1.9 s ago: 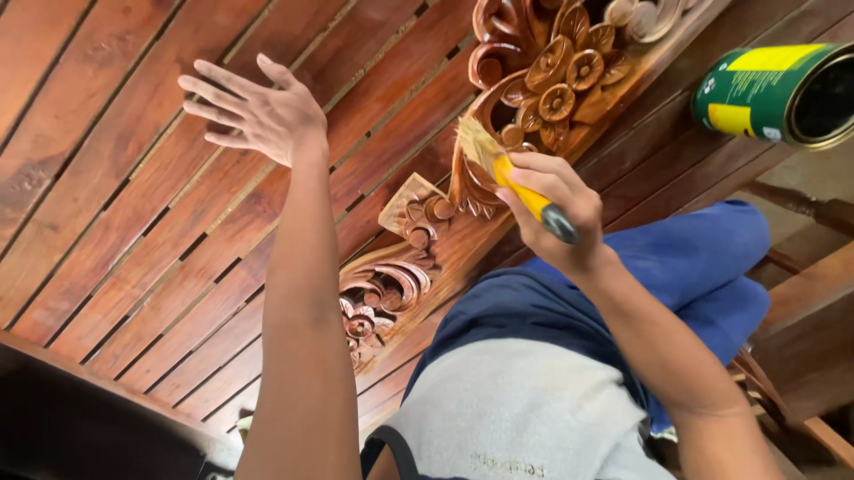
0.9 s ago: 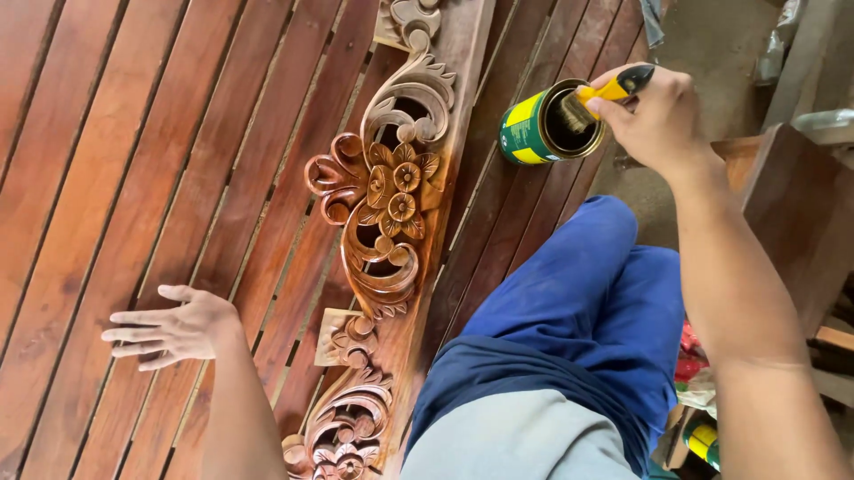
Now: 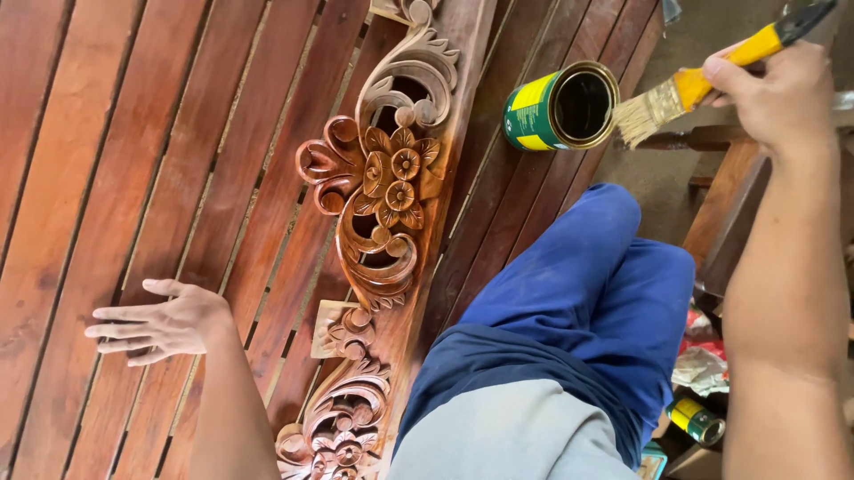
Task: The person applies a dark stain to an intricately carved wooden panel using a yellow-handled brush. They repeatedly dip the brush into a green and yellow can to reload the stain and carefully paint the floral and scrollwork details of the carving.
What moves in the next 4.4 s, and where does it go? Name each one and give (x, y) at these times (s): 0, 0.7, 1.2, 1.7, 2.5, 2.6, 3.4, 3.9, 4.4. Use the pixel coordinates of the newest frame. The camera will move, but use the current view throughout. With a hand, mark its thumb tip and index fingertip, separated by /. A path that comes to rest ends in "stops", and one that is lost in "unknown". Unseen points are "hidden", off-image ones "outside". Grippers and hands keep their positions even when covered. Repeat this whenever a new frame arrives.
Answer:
yellow-handled paintbrush: (721, 69) (450, 291) (450, 278) (449, 275) (432, 283) (431, 256) (402, 310) (357, 313) (371, 341)
right hand: (710, 63)/(713, 66) (439, 289)/(450, 277) (436, 298)/(450, 291) (435, 288)/(447, 279) (422, 284)/(425, 273) (421, 278)/(426, 266) (410, 313)/(398, 313) (361, 324)/(354, 317) (371, 343)/(367, 340)

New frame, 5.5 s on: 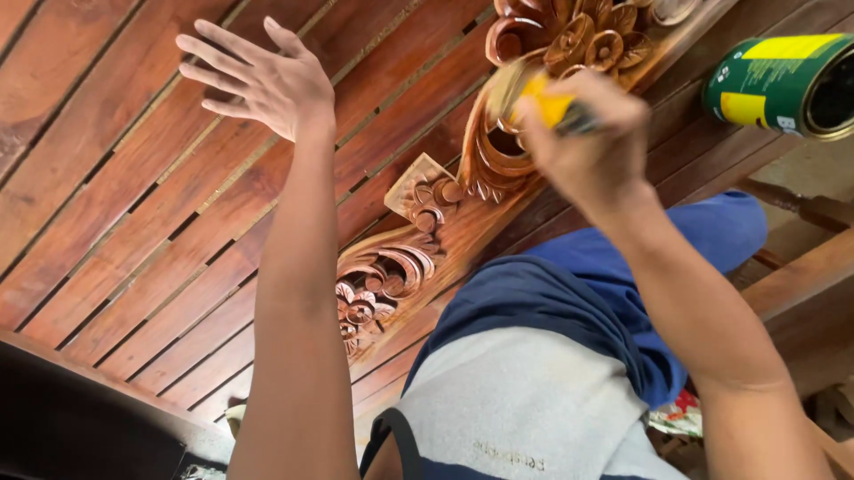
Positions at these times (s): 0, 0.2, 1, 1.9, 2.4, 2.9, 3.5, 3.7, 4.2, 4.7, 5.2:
yellow-handled paintbrush: (544, 104) (534, 134) (571, 210) (735, 184) (725, 243) (723, 238) (742, 234) (742, 243) (720, 243) stops
carved wooden floral panel: (584, 56) (584, 56) (584, 56) (584, 56) (584, 56) (556, 58) (432, 143) (417, 163) (460, 175) (446, 206) (440, 237)
left hand: (268, 22)/(197, 30) (267, 23)/(194, 31) (267, 18)/(196, 24) (269, 26)/(205, 28) (407, 222)/(443, 171) (380, 205)/(428, 165) (292, 264)/(335, 221) (294, 288)/(324, 247) (697, 71)/outside (663, 98)/outside (652, 149)/(660, 36)
right hand: (526, 108)/(544, 114) (511, 154)/(521, 149) (580, 200)/(598, 200) (724, 182)/(739, 181) (741, 247)/(746, 244) (735, 240)/(735, 240) (753, 240)/(757, 235) (756, 249)/(759, 244) (740, 251)/(744, 249) stops

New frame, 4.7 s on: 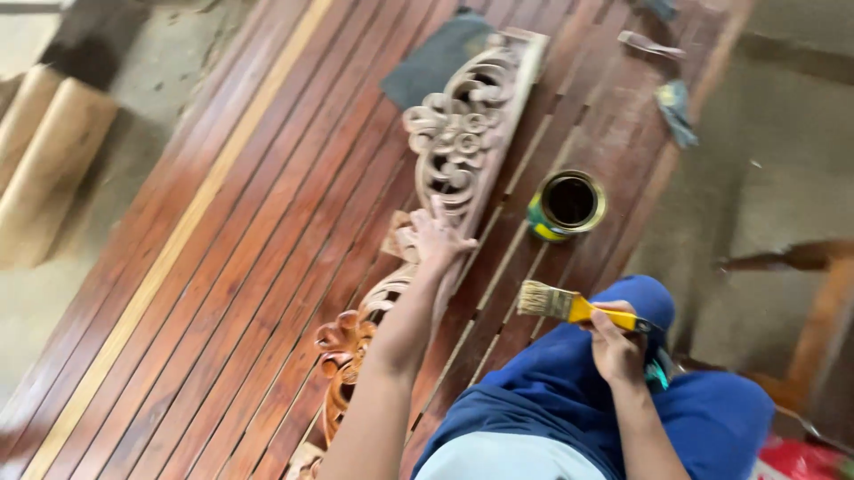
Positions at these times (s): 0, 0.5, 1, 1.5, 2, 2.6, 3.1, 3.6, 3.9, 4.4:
yellow-handled paintbrush: (582, 309) (580, 309) (596, 301) (600, 302) (678, 218) (670, 174) (620, 167) (585, 169) stops
carved wooden floral panel: (360, 357) (361, 378) (363, 372) (373, 378) stops
left hand: (476, 244)/(431, 194) (483, 273)/(439, 222) (476, 279)/(444, 235) (472, 277)/(443, 237) (515, 310)/(498, 268) (549, 295)/(537, 246) (555, 280)/(548, 229) (545, 272)/(554, 224) (542, 259)/(550, 225) (532, 256)/(551, 223)
right hand: (597, 311)/(599, 306) (601, 310)/(600, 306) (614, 304)/(607, 294) (593, 310)/(596, 294) (660, 214)/(673, 211) (674, 162)/(670, 166) (595, 170)/(618, 164) (575, 169)/(580, 158) (575, 169)/(585, 162) (575, 168)/(588, 164)

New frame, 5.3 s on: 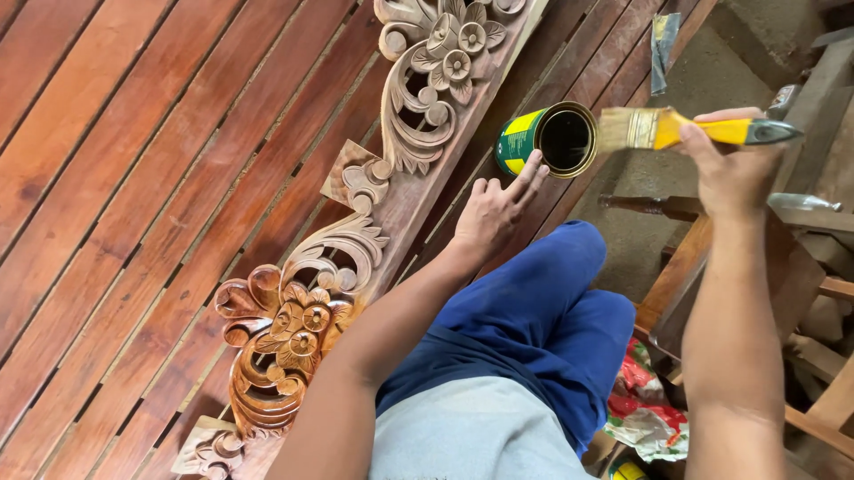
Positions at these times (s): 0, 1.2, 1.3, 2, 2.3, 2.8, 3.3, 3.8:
yellow-handled paintbrush: (697, 131) (449, 191) (423, 223) (452, 174) (488, 155) (408, 207) (461, 166) (423, 201)
left hand: (507, 199)/(545, 170) (175, 138)/(99, 135) stops
right hand: (678, 125)/(697, 123) (435, 198)/(442, 189) (410, 228)/(415, 214) (435, 184)/(444, 178) (478, 157)/(487, 152) (403, 220)/(393, 215) (445, 168)/(448, 158) (415, 200)/(417, 195)

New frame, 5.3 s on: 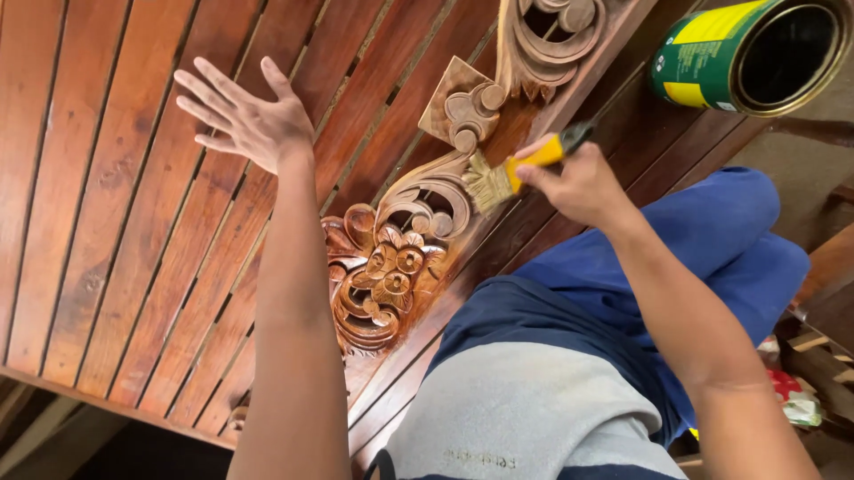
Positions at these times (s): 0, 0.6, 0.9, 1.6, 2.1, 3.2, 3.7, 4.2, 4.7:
yellow-handled paintbrush: (528, 164) (583, 142) (607, 130) (545, 168) (540, 209) (549, 205) (611, 126) (632, 147) (566, 219)
right hand: (534, 159)/(529, 149) (568, 142)/(570, 134) (593, 127)/(592, 121) (542, 167)/(542, 157) (525, 216)/(540, 205) (545, 199)/(560, 189) (584, 140)/(602, 133) (613, 150)/(627, 143) (552, 233)/(563, 218)

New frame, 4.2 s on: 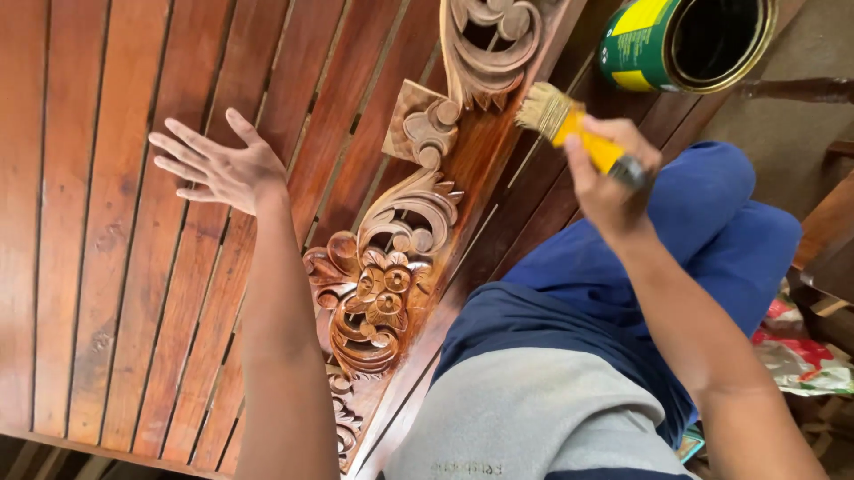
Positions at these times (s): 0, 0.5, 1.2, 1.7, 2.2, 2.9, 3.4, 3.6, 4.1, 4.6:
yellow-handled paintbrush: (582, 135) (530, 214) outside outside outside (550, 95) (483, 78) (472, 73) (421, 79) (399, 107)
right hand: (564, 140)/(576, 131) (518, 229)/(527, 213) outside outside outside (537, 98)/(541, 82) (465, 90)/(468, 77) (455, 82)/(457, 69) (419, 86)/(405, 77) (404, 102)/(388, 101)

